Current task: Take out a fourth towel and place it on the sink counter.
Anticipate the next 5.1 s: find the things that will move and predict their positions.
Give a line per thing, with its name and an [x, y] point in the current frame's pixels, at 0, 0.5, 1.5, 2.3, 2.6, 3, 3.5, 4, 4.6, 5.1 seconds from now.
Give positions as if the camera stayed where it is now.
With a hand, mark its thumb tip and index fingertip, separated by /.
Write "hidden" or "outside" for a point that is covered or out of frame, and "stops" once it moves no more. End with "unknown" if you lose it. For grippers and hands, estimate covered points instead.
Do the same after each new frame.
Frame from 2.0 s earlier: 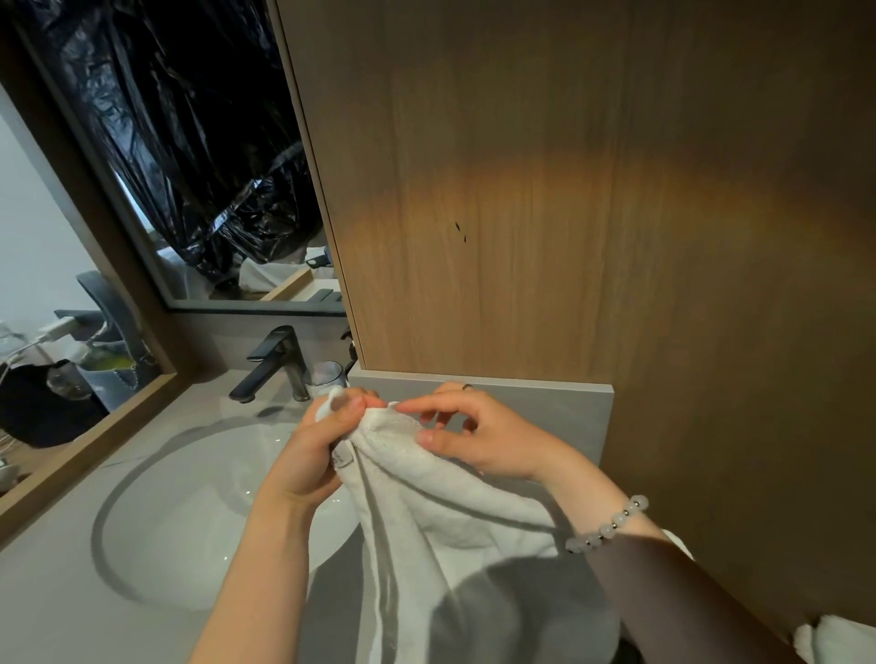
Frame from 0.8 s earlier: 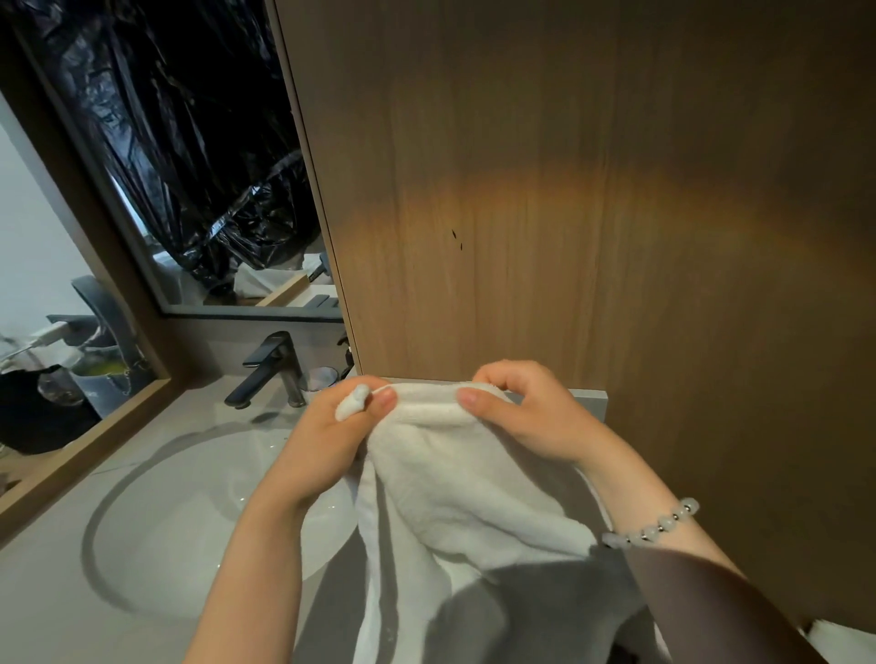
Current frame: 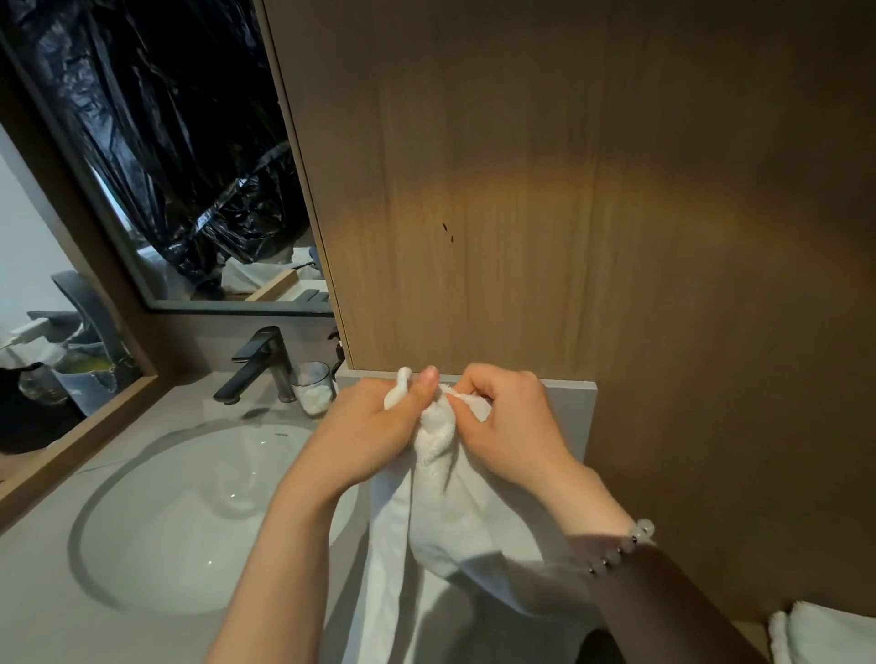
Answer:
white towel: [458, 541] [469, 536] [460, 560] [449, 552] [456, 557] [480, 571] [458, 542] [455, 559] [462, 547] [465, 544]
left hand: [437, 363]/[415, 428] [430, 407]/[436, 429] [450, 410]/[416, 447] [381, 403]/[382, 415] [403, 384]/[411, 367] [466, 406]/[437, 443] [392, 396]/[374, 435] [430, 360]/[446, 370] [416, 355]/[474, 363] [449, 385]/[469, 371]
right hand: [445, 392]/[462, 418] [445, 410]/[451, 415] [434, 427]/[425, 426] [504, 415]/[539, 440] [481, 404]/[498, 425] [449, 421]/[473, 439] [498, 389]/[501, 403] [423, 418]/[425, 416] [428, 411]/[427, 389] [456, 389]/[458, 361]

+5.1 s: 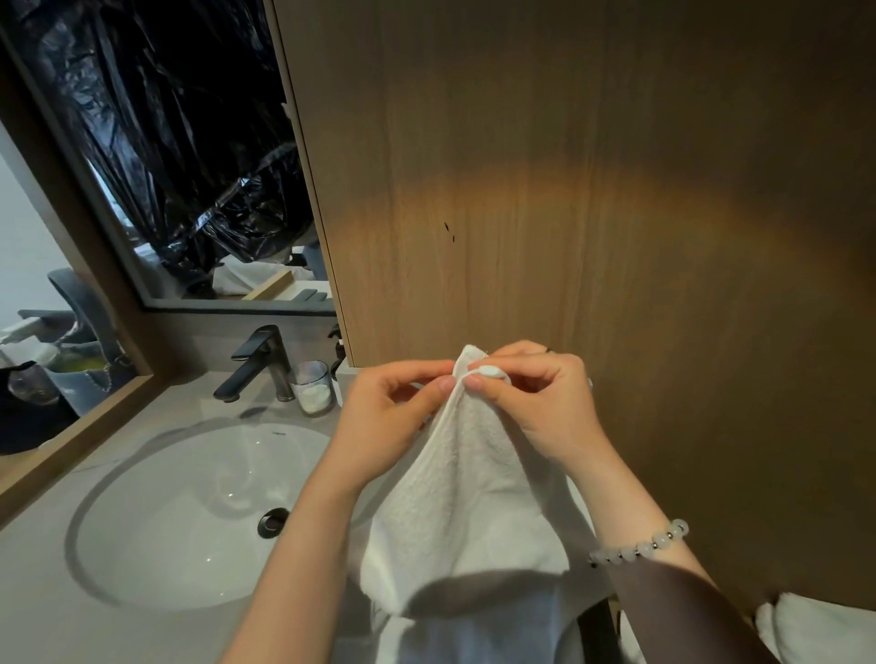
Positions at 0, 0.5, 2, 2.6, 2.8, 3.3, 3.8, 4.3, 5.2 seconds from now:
white towel: [472, 527] [488, 522] [504, 459] [465, 439] [458, 404] [452, 429] [449, 487] [455, 492] [445, 558]
left hand: [456, 376]/[475, 363] [482, 375]/[506, 353] [344, 385]/[342, 378] [318, 329]/[313, 330] [307, 255]/[300, 256] [312, 309]/[302, 305] [326, 413]/[332, 414] [356, 386]/[378, 368] [292, 584]/[292, 564]
right hand: [462, 381]/[465, 353] [475, 381]/[490, 343] [616, 293]/[636, 281] [603, 314]/[604, 309] [621, 265]/[624, 262] [605, 303]/[608, 305] [609, 378]/[586, 384] [587, 498]/[578, 497] outside/[512, 622]

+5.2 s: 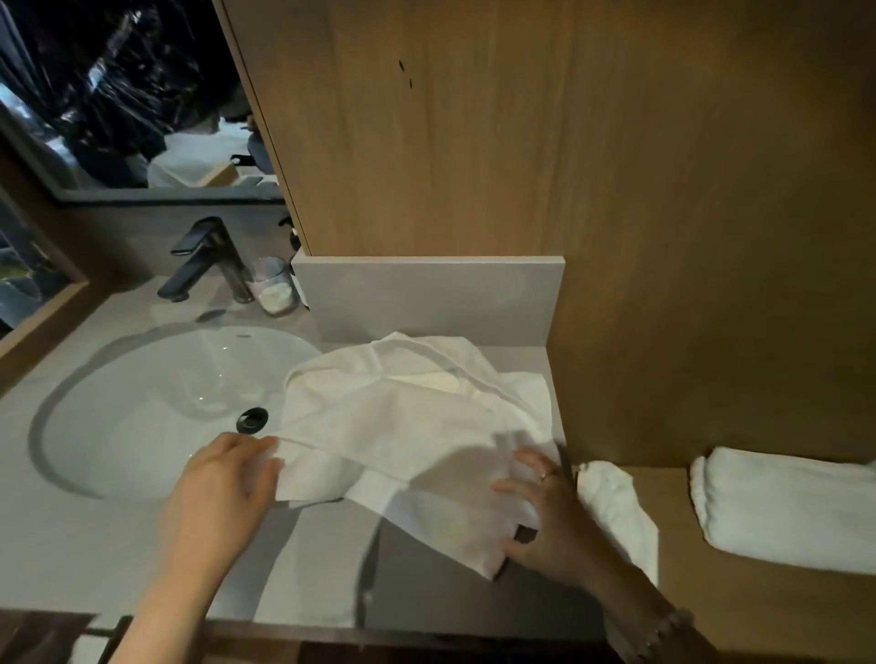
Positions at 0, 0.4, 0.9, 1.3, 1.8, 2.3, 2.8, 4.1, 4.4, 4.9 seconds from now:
white towel: [418, 431] [413, 431] [406, 429] [406, 425] [455, 368] [432, 267] [458, 247] [434, 457] [448, 432] [449, 437]
left hand: [268, 464]/[267, 448] [440, 548]/[441, 530] [474, 498]/[473, 507] [490, 469]/[483, 475] [317, 404]/[297, 432] [212, 110]/[200, 150] [214, 59]/[211, 79] [295, 367]/[288, 372] [318, 352]/[315, 359] [333, 345]/[317, 344]
right hand: [482, 536]/[482, 480] [534, 520]/[511, 484] [488, 485]/[487, 469] [502, 460]/[495, 454] [572, 209]/[558, 232] outside outside/[660, 18] [554, 356]/[573, 376] [548, 350]/[551, 358] [544, 347]/[549, 353]

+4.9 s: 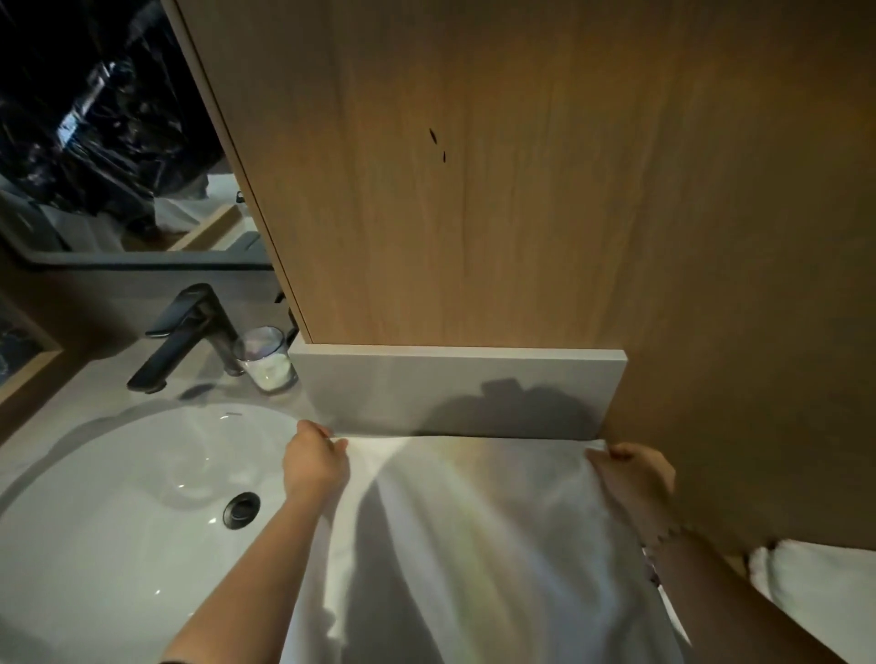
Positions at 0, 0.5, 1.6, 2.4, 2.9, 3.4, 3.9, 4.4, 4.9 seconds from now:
white towel: [479, 568] [475, 592] outside outside outside [481, 657] outside outside outside
left hand: [337, 439]/[318, 436] [333, 459]/[301, 446] [271, 585]/[258, 614] [270, 609]/[250, 637] [257, 583]/[263, 633] [283, 581]/[278, 606] outside outside outside
right hand: [593, 448]/[598, 452] [593, 457]/[617, 446] [648, 575]/[680, 576] [660, 627]/outside [644, 585]/[647, 603] [647, 576]/[646, 572] outside outside outside

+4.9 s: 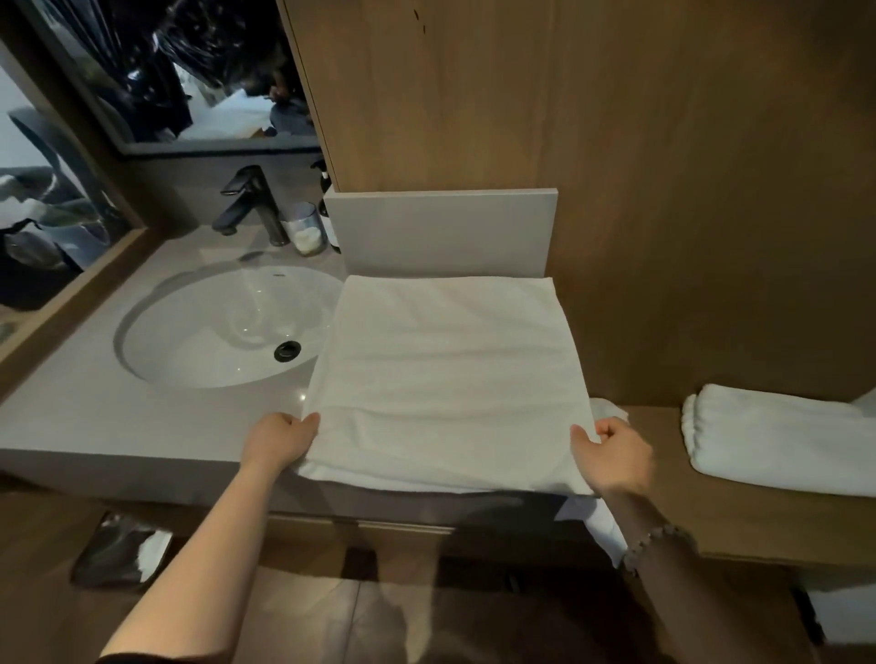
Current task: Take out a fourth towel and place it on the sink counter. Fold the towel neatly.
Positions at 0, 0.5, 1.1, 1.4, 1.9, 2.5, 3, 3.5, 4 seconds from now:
white towel: [449, 383] [446, 381] [446, 365] [443, 365] [446, 373] [440, 381] [440, 385] [445, 379] [443, 387]
left hand: [314, 415]/[296, 445] [287, 424]/[306, 434] [307, 461]/[312, 451] [268, 476]/[281, 474] [288, 461]/[297, 488] [376, 406]/[365, 378] [392, 418]/[371, 387] [436, 378]/[414, 346] [434, 325]/[427, 302]
right hand: [577, 423]/[590, 430] [491, 385]/[492, 350] [332, 407]/[327, 388] [331, 412]/[328, 384] [314, 445]/[314, 403] [413, 421]/[412, 381] [518, 402]/[541, 367] [461, 377]/[472, 345] [462, 320]/[468, 295]

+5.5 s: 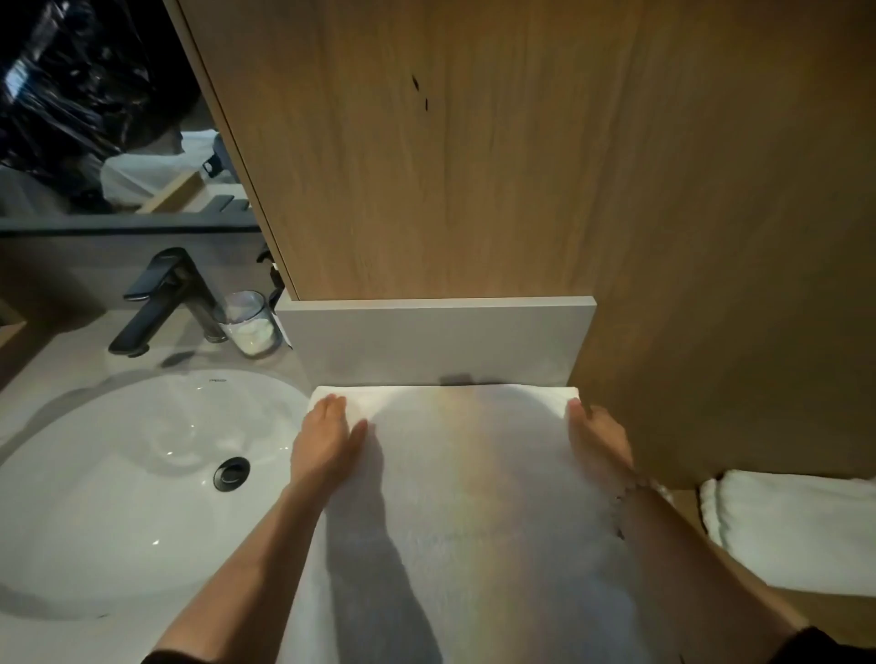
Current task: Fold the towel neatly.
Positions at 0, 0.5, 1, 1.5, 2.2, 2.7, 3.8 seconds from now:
white towel: [458, 541] [465, 537] [460, 542] [466, 569] [467, 608] [465, 628] [460, 637]
left hand: [361, 416]/[337, 395] [332, 399]/[327, 403] [317, 425]/[323, 432] [308, 464]/[307, 457] [308, 499]/[284, 486] [293, 548]/[297, 537] [438, 534]/[421, 487]
right hand: [574, 401]/[580, 415] [580, 387]/[585, 386] [577, 371]/[579, 399] [586, 438]/[602, 436] [604, 468]/[611, 437] [598, 492]/[595, 479] [444, 530]/[435, 488]

